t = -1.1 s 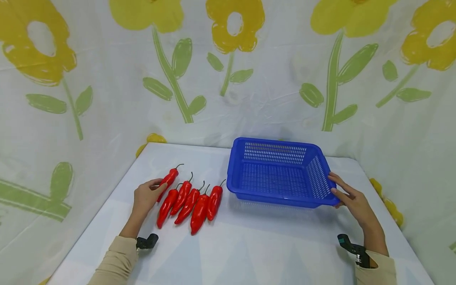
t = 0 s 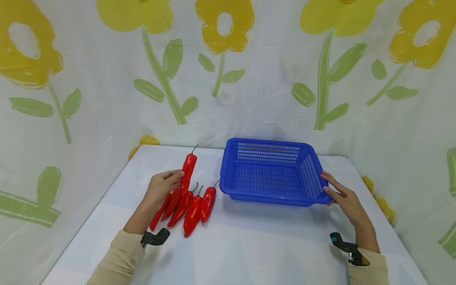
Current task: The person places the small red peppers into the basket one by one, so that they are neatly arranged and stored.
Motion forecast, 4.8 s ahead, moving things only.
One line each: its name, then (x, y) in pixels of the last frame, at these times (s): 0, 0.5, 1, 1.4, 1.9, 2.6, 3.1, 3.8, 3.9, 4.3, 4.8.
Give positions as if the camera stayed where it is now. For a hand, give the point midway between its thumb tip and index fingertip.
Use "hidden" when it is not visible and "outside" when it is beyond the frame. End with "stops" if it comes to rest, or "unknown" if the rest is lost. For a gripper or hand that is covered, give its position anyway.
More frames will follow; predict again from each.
small red pepper: (187, 172) (206, 166) (226, 162) (241, 160) (256, 158) (277, 159) (288, 161) (297, 166) (297, 167) (301, 172) (298, 177)
left hand: (179, 172) (198, 165) (219, 162) (234, 159) (251, 157) (272, 158) (284, 160) (293, 165) (294, 166) (298, 171) (294, 175)

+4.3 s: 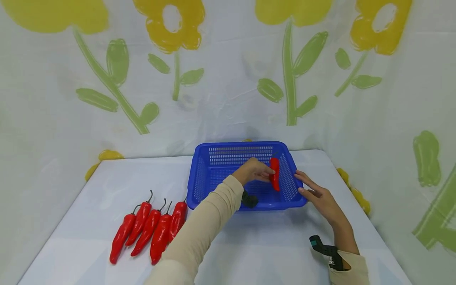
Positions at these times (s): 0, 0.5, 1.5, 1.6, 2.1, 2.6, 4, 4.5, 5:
small red pepper: (275, 173) (272, 178) (274, 184) stops
left hand: (271, 173) (268, 177) (271, 173) (273, 172) (258, 172) (237, 172) (193, 184) (181, 187) (167, 189)

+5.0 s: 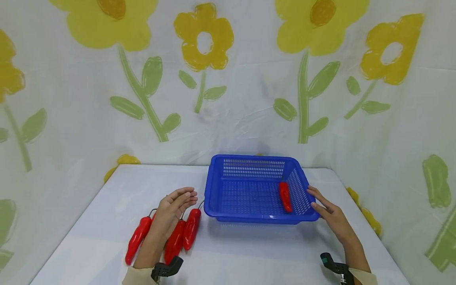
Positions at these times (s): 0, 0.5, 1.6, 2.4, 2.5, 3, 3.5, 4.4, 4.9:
left hand: (188, 192) (175, 198) (148, 205) (126, 213) (124, 214) (125, 221) (132, 228) (135, 229) (133, 222)

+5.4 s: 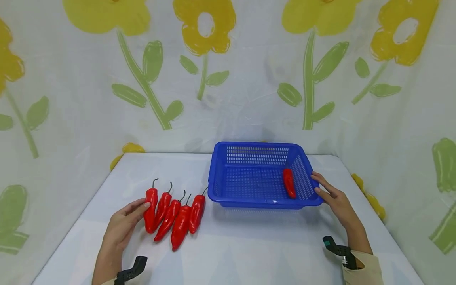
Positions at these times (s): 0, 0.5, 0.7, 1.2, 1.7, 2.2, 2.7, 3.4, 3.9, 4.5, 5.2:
small red pepper: (150, 208) (172, 200) (178, 193) (196, 182) (215, 173) (236, 170) (248, 166) (263, 171) (271, 176) (274, 179) (276, 183)
left hand: (145, 201) (166, 193) (172, 187) (191, 175) (212, 165) (233, 162) (246, 159) (258, 165) (264, 166) (268, 169) (270, 172)

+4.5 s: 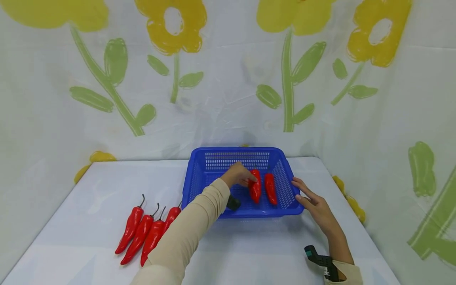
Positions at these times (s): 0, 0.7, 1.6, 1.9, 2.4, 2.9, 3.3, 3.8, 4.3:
left hand: (248, 175) (251, 178) (236, 175) (219, 177) (186, 182) (149, 196) (135, 203) (122, 214) (127, 225)

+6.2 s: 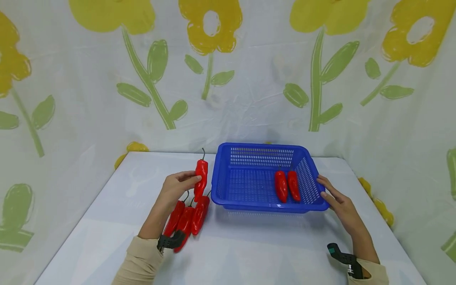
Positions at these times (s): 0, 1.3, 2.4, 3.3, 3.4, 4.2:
small red pepper: (200, 179) (243, 165) (260, 174) (268, 180) (268, 181) (269, 185)
left hand: (196, 175) (238, 161) (256, 171) (265, 178) (265, 179) (263, 170)

